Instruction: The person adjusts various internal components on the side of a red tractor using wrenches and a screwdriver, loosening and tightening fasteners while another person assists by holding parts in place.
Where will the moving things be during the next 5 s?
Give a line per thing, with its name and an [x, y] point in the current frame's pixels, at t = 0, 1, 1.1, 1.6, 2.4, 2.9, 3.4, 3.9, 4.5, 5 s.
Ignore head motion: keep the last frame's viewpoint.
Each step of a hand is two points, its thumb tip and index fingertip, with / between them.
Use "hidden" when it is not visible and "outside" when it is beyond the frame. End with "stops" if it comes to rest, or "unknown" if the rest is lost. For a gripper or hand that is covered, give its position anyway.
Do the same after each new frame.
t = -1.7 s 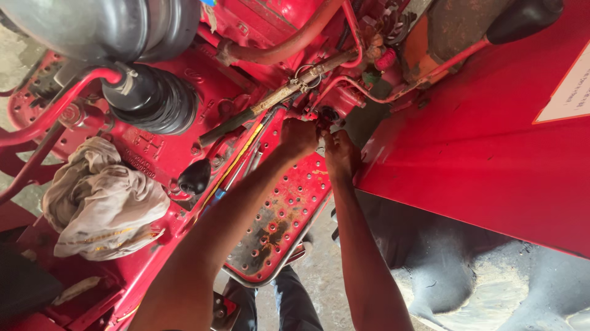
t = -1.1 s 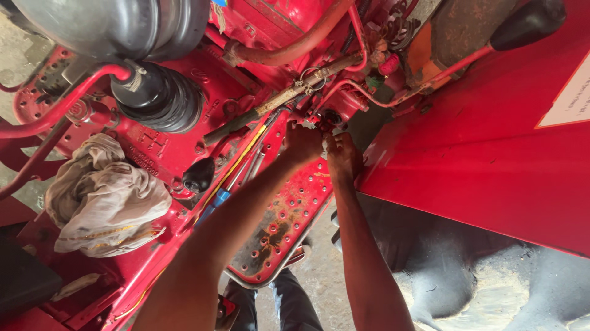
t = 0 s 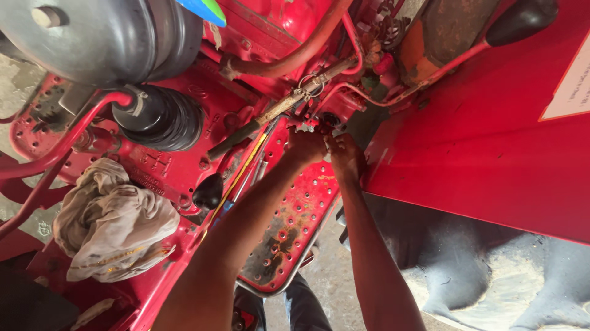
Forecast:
steel ring wrench with yellow band: [268, 179] [268, 179] [268, 179] [289, 188] [323, 170] [328, 121] [308, 98] [304, 101] [295, 101] [288, 97]
left hand: [321, 151]/[316, 145] [318, 131]/[311, 128] [319, 131]/[314, 127] [318, 129]/[310, 134] [316, 128]/[308, 141] [306, 144]/[305, 141] [311, 144]/[311, 132] [313, 142]/[312, 136] [308, 141]/[303, 135] [298, 145]/[295, 140]
right hand: [327, 136]/[335, 142] [302, 162]/[302, 163] [271, 175]/[284, 174] [306, 189]/[303, 190] [320, 182]/[318, 175] [328, 139]/[325, 139] [323, 119]/[318, 110] [312, 129]/[307, 116] [308, 132]/[301, 121] [301, 121]/[298, 116]

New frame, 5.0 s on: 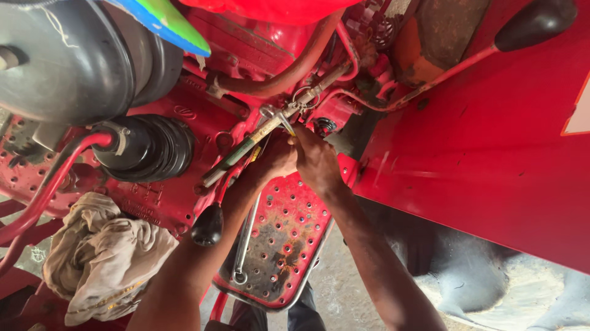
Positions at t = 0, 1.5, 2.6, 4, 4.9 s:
steel ring wrench with yellow band: [289, 130] [359, 157] [356, 158] [288, 131] [336, 154]
left hand: [296, 158]/[292, 153] [311, 156]/[305, 146] [311, 158]/[306, 146] [301, 159]/[293, 158] [312, 160]/[303, 148]
right hand: [299, 139]/[295, 133] [350, 160]/[355, 152] [347, 162]/[349, 154] [303, 146]/[297, 134] [333, 161]/[334, 153]

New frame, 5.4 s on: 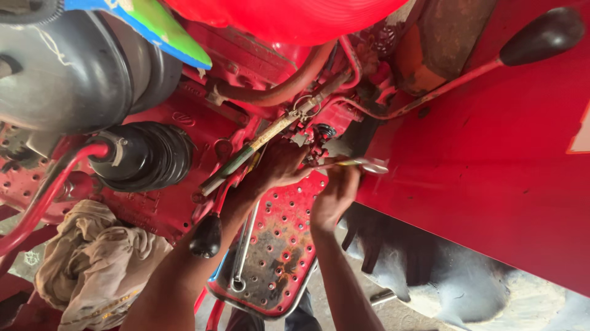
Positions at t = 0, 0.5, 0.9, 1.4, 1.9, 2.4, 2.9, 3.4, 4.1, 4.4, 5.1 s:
steel ring wrench with yellow band: [345, 163] [352, 157] [302, 205] [293, 201] [293, 201] [294, 204] [278, 230] [287, 232] stops
left hand: [311, 168]/[299, 155] [309, 163]/[307, 149] [310, 155]/[308, 150] [308, 153]/[308, 149] [309, 154]/[306, 148] [304, 157]/[308, 149] [308, 154]/[309, 146] [310, 152]/[308, 148] [324, 152]/[314, 150] [319, 151]/[312, 157] [323, 160]/[311, 160]
right hand: [341, 167]/[344, 157] [346, 162]/[347, 154] [308, 198]/[302, 198] [330, 160]/[337, 154] [312, 182]/[322, 165] [307, 199]/[301, 188] [288, 233]/[284, 224] [338, 154]/[334, 157] [324, 153]/[336, 154] stops

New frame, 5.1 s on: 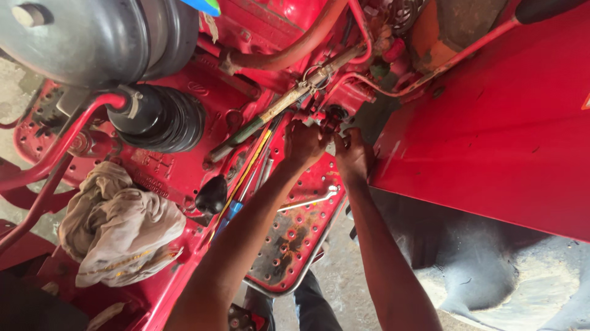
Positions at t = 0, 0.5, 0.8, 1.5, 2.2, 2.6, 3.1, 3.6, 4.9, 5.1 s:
left hand: [332, 137]/[320, 138] [327, 131]/[323, 138] [331, 133]/[330, 137] [331, 137]/[320, 142] [326, 139]/[322, 132] [330, 131]/[320, 141] [330, 130]/[323, 137] [329, 133]/[320, 135] [328, 131]/[316, 139] [323, 130]/[318, 133]

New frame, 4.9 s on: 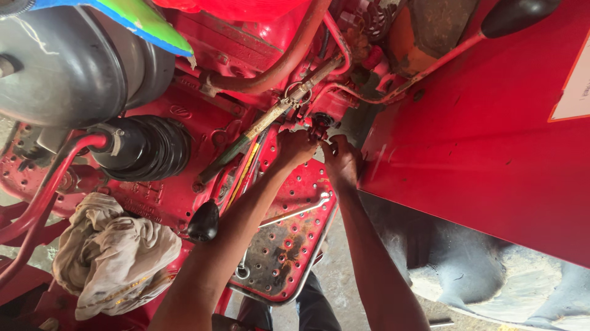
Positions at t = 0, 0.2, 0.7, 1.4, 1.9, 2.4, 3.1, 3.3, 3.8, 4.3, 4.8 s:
left hand: [316, 139]/[305, 148] [311, 140]/[306, 143] [310, 133]/[303, 133] [305, 128]/[299, 129] [305, 131]/[301, 132] [303, 132]/[298, 132] [301, 133]/[294, 132] [302, 132]/[297, 132] [301, 134]/[298, 134] stops
right hand: [322, 141]/[332, 141] [321, 144]/[333, 143] [335, 147]/[335, 147] [316, 136]/[311, 132] [313, 133]/[307, 139] [310, 136]/[307, 149] [305, 133]/[312, 140] [308, 132]/[312, 140] [304, 134]/[316, 143] [309, 137]/[306, 140] [299, 217]/[298, 229]

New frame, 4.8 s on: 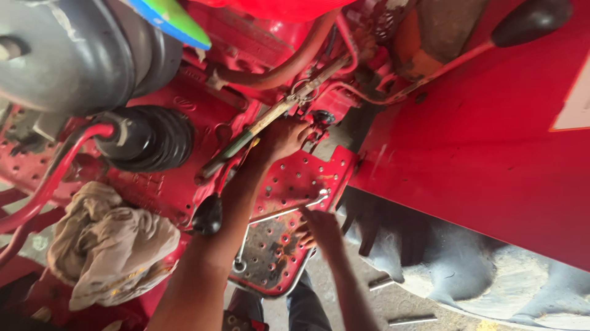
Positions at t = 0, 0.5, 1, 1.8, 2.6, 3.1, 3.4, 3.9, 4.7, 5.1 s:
steel ring wrench with yellow band: [282, 212] [292, 201] [347, 151] [291, 122] [316, 115] [362, 151] [301, 118] [298, 116] [362, 154] [355, 159]
left hand: [311, 130]/[308, 126] [316, 130]/[312, 136] [314, 131]/[310, 137] [295, 119]/[292, 122] [311, 139]/[305, 137] [317, 147]/[315, 142] [317, 142]/[316, 136] [309, 141]/[310, 130] [312, 149]/[313, 139] [314, 145]/[318, 138]
right hand: [303, 211]/[301, 222] [311, 191]/[307, 191] [358, 149]/[356, 145] [296, 128]/[297, 124] [322, 123]/[317, 126] [350, 144]/[346, 141] [311, 133]/[310, 127] [306, 130]/[306, 127] [349, 145]/[340, 140] [347, 158]/[345, 149]

